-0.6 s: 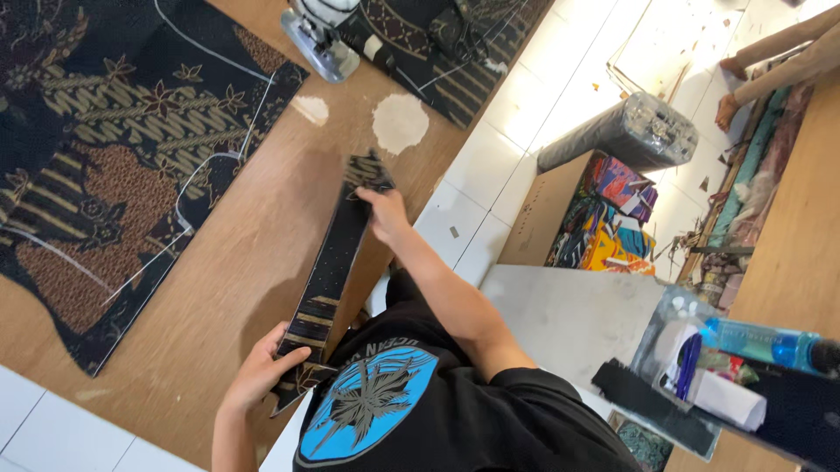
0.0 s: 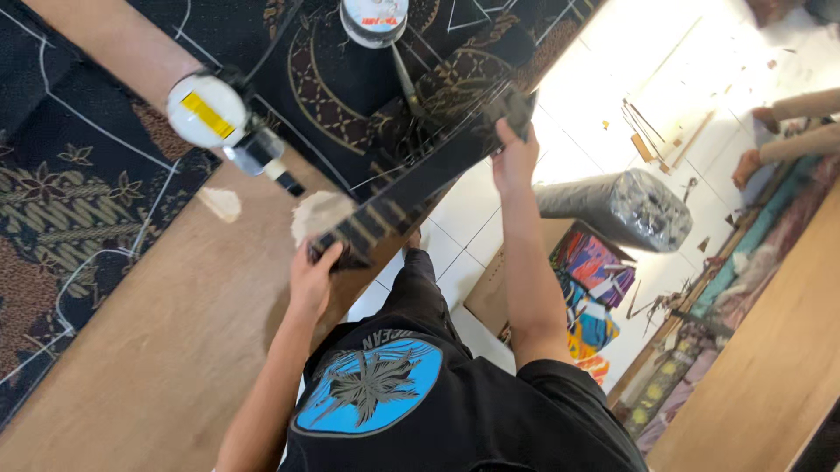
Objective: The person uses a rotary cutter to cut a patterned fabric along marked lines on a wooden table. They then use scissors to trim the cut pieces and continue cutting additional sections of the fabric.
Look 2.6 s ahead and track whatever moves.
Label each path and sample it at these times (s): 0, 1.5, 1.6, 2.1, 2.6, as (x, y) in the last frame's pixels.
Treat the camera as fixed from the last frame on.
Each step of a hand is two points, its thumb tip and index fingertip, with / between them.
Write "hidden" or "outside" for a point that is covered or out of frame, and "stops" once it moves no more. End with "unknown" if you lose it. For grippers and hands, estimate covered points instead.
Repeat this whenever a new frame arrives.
long dark patterned fabric strip: (427, 178) (431, 91) (430, 98) (422, 109) (431, 93)
black-handled scissors: (415, 102) (457, 144) (493, 167) (519, 151) (509, 13)
left hand: (337, 247)/(330, 237) (361, 148)/(344, 142) (355, 158)/(339, 153) (344, 170)/(315, 155) (446, 125)/(439, 87)
right hand: (499, 115)/(510, 100) (468, 170)/(470, 149) (492, 180)/(499, 168) (514, 167)/(524, 171) (508, 37)/(514, 26)

